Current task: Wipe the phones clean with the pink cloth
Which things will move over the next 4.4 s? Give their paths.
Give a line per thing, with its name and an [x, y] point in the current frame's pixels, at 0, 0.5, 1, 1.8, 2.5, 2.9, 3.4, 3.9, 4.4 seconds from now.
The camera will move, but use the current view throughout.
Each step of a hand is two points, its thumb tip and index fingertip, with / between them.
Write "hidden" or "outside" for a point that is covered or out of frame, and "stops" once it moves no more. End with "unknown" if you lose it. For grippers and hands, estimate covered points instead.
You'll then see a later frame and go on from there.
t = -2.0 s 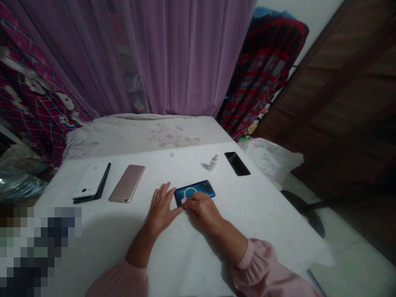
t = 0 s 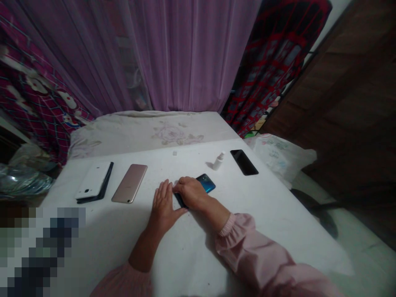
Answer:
blue phone with a white ring on its back: [199, 186] [198, 193] [197, 192] [196, 195] [195, 196] [200, 193] [197, 194] [198, 191] [199, 187]
pink cloth: [176, 183] [193, 202] [206, 185] [194, 187] [199, 182] [188, 180] [204, 175] [202, 193] [208, 183]
left hand: [183, 205]/[173, 182] [181, 204]/[179, 187] [180, 204]/[184, 186] [186, 204]/[186, 188] stops
right hand: [177, 192]/[173, 192] [195, 205]/[191, 208] [207, 188]/[202, 190] [198, 192]/[193, 191] [202, 187]/[198, 186] [191, 187]/[187, 186] [208, 177]/[204, 178] [210, 196]/[203, 192] [214, 191]/[207, 183]

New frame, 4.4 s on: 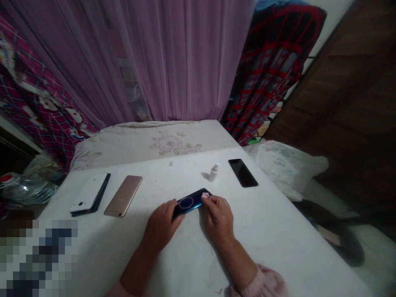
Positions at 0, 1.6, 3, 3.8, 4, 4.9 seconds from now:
blue phone with a white ring on its back: [190, 203] [189, 206] [240, 172] [241, 169] [244, 172] [244, 172]
pink cloth: [205, 196] [200, 206] [199, 211] [199, 211] [199, 211] [212, 200]
rose-gold phone with a white front and blue screen: [124, 196] [124, 196] [124, 196] [124, 196] [126, 195] [172, 217]
left hand: [181, 215]/[179, 204] [171, 203]/[178, 207] [195, 220]/[200, 216] [137, 200]/[132, 190] [129, 203]/[116, 195] [162, 206]/[161, 217]
right hand: [207, 206]/[199, 198] [204, 207]/[201, 200] [246, 171]/[249, 170] [240, 174]/[250, 165] [227, 195]/[224, 187] [215, 206]/[210, 198]

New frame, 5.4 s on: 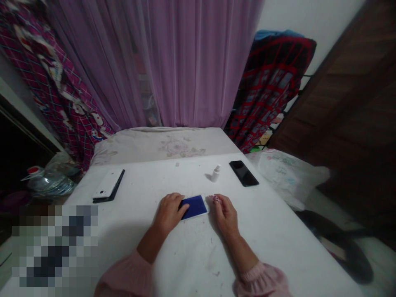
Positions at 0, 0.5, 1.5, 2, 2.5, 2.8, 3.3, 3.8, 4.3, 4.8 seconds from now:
blue phone with a white ring on its back: [244, 172] [244, 172] [243, 171] [254, 163] [250, 167] [246, 168] [247, 164] [247, 164] hidden hidden
pink cloth: [216, 200] [203, 205] [208, 204] stops
black phone: [246, 166] [246, 166] [246, 166] [246, 166] [246, 166] [246, 166] [235, 171] [240, 172] [244, 169] [242, 173]
left hand: [187, 204]/[187, 198] [194, 214]/[190, 197] stops
right hand: [217, 200]/[212, 196] [205, 214]/[199, 206] [241, 179]/[249, 172] [255, 168]/[256, 173] [248, 174]/[253, 178] [242, 174]/[252, 171] [230, 185]/[238, 183] [240, 184]/[248, 171] [242, 177]/[250, 170] [240, 180]/[249, 172]

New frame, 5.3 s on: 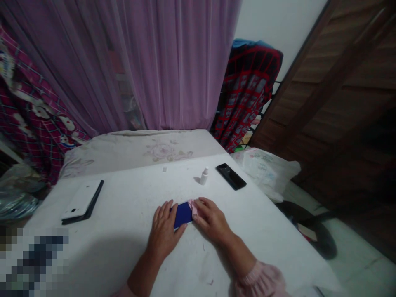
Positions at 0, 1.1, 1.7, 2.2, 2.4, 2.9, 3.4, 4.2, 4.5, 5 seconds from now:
pink cloth: [194, 208] [190, 202] [190, 203] [192, 206] [192, 207] [189, 208] [187, 212] [188, 211] [195, 212] [187, 208]
left hand: [183, 222]/[178, 205] [183, 222]/[178, 205] [183, 222]/[177, 205] [182, 224]/[176, 204] [177, 226]/[170, 205] stops
right hand: [196, 214]/[194, 202] [192, 211]/[190, 198] [190, 216]/[189, 199] [191, 219]/[191, 201] [191, 218]/[191, 200] [186, 221]/[186, 202] [184, 225]/[185, 206] [184, 226]/[187, 206] [191, 228]/[192, 207] [193, 215]/[189, 202]

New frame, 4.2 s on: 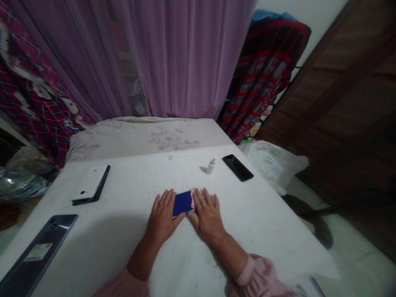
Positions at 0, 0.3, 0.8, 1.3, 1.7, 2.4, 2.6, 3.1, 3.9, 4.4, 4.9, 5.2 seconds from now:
pink cloth: [193, 199] [200, 200] [193, 196] [194, 194] [194, 192] [195, 191] [198, 200] [196, 197] [195, 197] [195, 188] [198, 194] [188, 190]
right hand: [189, 212]/[192, 193] [196, 214]/[198, 195] [198, 202]/[195, 190] [197, 200]/[191, 197] [197, 194]/[192, 192] [196, 192]/[192, 192] [200, 202]/[195, 200] [199, 200]/[194, 197] [198, 198]/[193, 197] [197, 189]/[193, 189] [200, 195]/[196, 194] [190, 191]/[186, 191]

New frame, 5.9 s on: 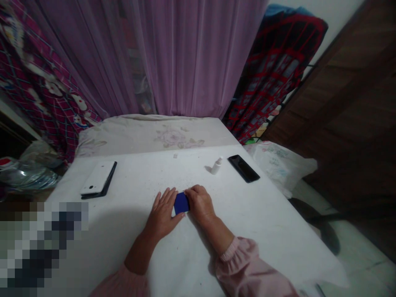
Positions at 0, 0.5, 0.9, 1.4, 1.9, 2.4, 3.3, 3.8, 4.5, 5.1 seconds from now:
pink cloth: [185, 192] [188, 193] [190, 195] [190, 195] [192, 200] [194, 203] [186, 207] [180, 195] [175, 194] [173, 213]
left hand: [181, 211]/[179, 191] [181, 211]/[179, 191] [182, 211]/[179, 191] [182, 210]/[178, 191] [182, 211]/[179, 191] [182, 211]/[179, 191] [177, 214]/[173, 194] [176, 214]/[172, 194] [173, 215]/[173, 195] [171, 215]/[170, 198]
right hand: [189, 193]/[185, 193] [192, 195]/[188, 195] [192, 196]/[189, 196] [193, 196]/[190, 196] [195, 201]/[192, 201] [197, 206]/[192, 203] [190, 208]/[186, 208] [182, 197]/[180, 197] [177, 195]/[174, 195] [174, 215]/[169, 213]

